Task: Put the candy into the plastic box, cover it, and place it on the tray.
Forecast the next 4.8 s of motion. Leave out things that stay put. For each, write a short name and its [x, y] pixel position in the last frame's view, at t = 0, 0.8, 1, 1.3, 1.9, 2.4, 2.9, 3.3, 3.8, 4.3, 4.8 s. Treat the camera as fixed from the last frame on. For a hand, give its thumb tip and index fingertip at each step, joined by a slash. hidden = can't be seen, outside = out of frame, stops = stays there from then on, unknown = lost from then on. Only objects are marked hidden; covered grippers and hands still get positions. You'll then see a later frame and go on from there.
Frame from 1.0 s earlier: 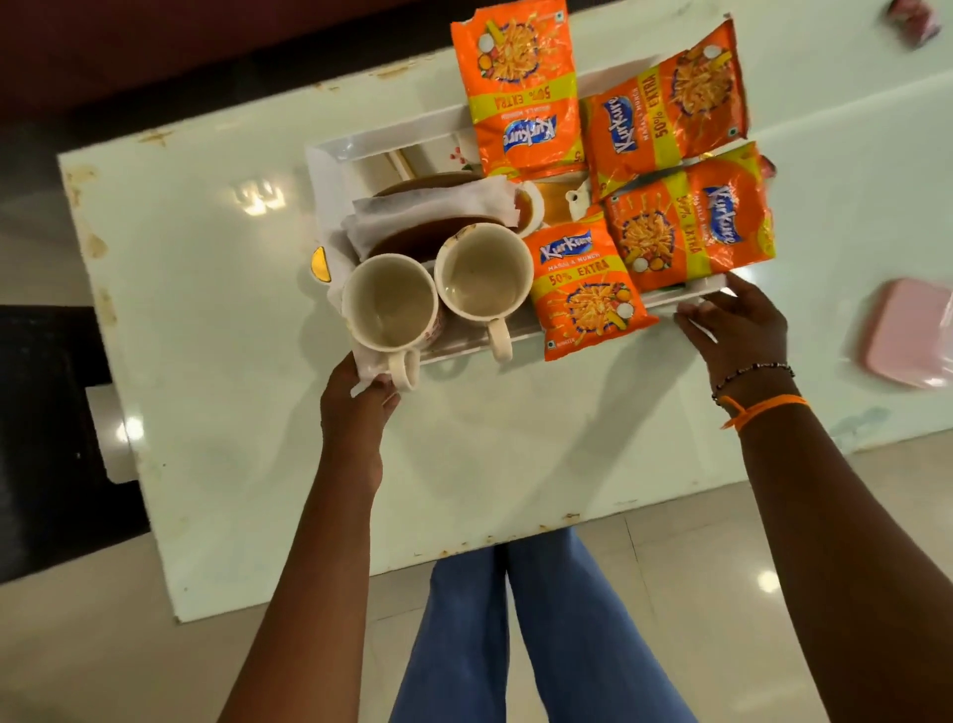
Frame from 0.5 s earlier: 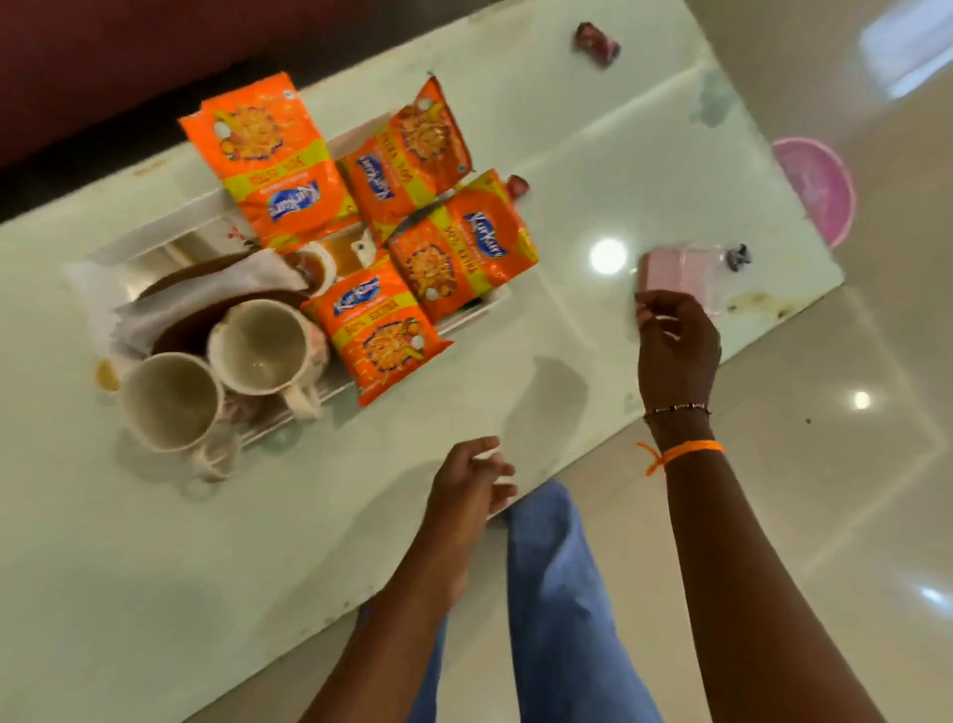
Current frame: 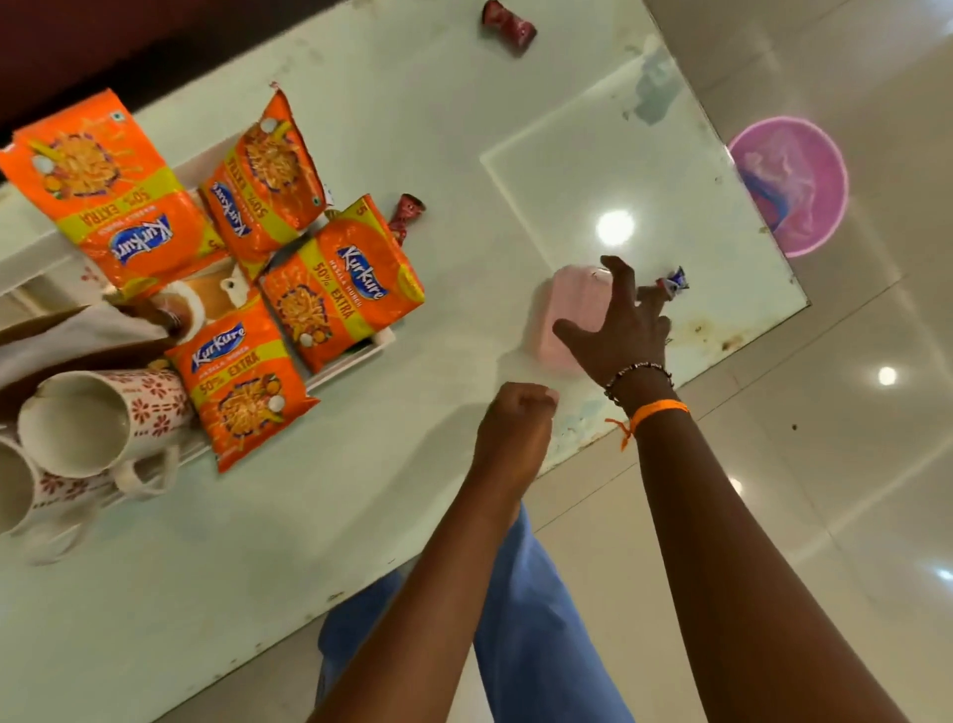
clear plastic box: [578, 321] [471, 328] [481, 349] [490, 372] [547, 288] [522, 210] [475, 213] [433, 228] [356, 284] [355, 309] [343, 316]
pink plastic lid: [581, 313] [468, 299] [484, 319] [559, 312] [550, 300] [550, 300] [550, 300] [550, 300] [550, 300] [550, 300] [534, 303]
blue wrapped candy: [673, 282] [673, 282] [673, 282] [673, 282] [659, 283] [537, 211] [475, 187] [435, 203] [349, 265] [338, 283] [348, 312]
red wrapped candy: [508, 25] [508, 25] [508, 25] [508, 25] [508, 25] [508, 25] [508, 82] [428, 228] [341, 288] [340, 313] [323, 341]
red wrapped candy: [405, 216] [405, 216] [405, 216] [405, 216] [405, 216] [405, 216] [405, 216] [405, 216] [403, 211] [368, 264] [340, 330]
left hand: [553, 389]/[558, 392] [481, 323]/[435, 300] [492, 341]/[449, 326] [508, 400]/[456, 339] [556, 345]/[506, 259] [544, 247]/[486, 179] [496, 251]/[421, 173] [472, 250]/[386, 193] [392, 325]/[290, 270] [389, 344]/[293, 292] [376, 365]/[286, 313]
right hand: [554, 325]/[603, 261] [491, 282]/[471, 286] [514, 288]/[501, 302] [611, 268]/[586, 291] [666, 286]/[652, 270] [571, 81]/[555, 85] [526, 91]/[507, 81] [434, 172]/[436, 160] [420, 229]/[383, 212] [370, 289]/[368, 259] [505, 302]/[532, 253]

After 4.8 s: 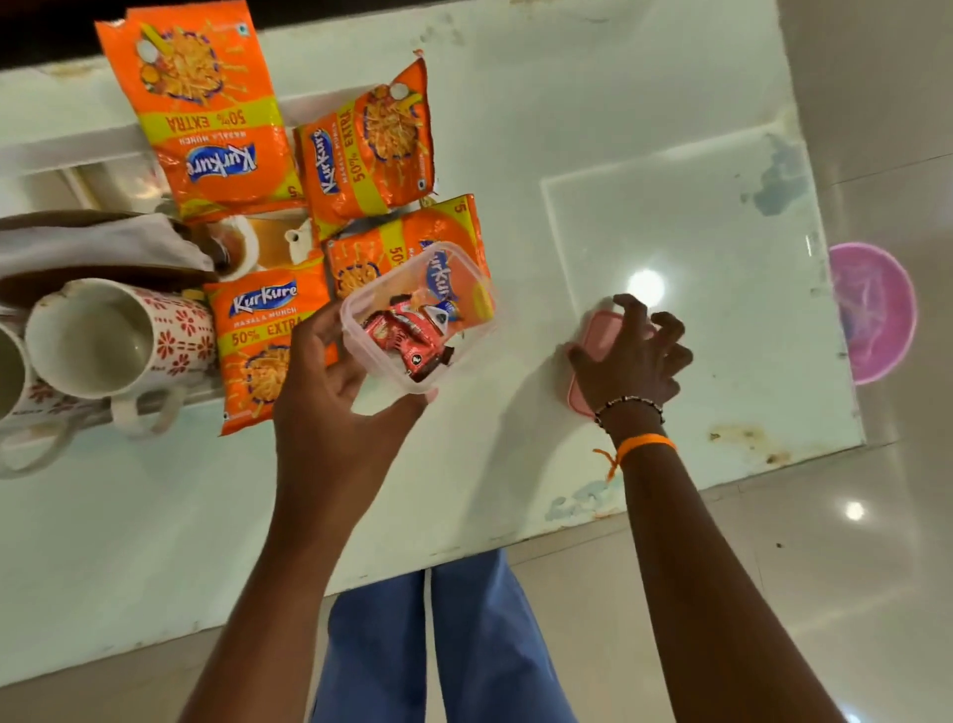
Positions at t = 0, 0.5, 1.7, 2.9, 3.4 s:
clear plastic box: [417, 316] [408, 328] [106, 517] outside [68, 193]
pink plastic lid: [599, 358] [560, 264] [85, 519] outside [27, 186]
red wrapped candy: [396, 340] [410, 360] hidden hidden hidden
red wrapped candy: [417, 334] [392, 335] hidden hidden hidden
left hand: [444, 384]/[367, 297] [414, 394]/[336, 298] [29, 463]/[118, 426] outside outside
right hand: [569, 347]/[611, 305] [616, 255]/[623, 271] [87, 552]/[97, 402] [44, 111]/[61, 96] [135, 168]/[142, 152]

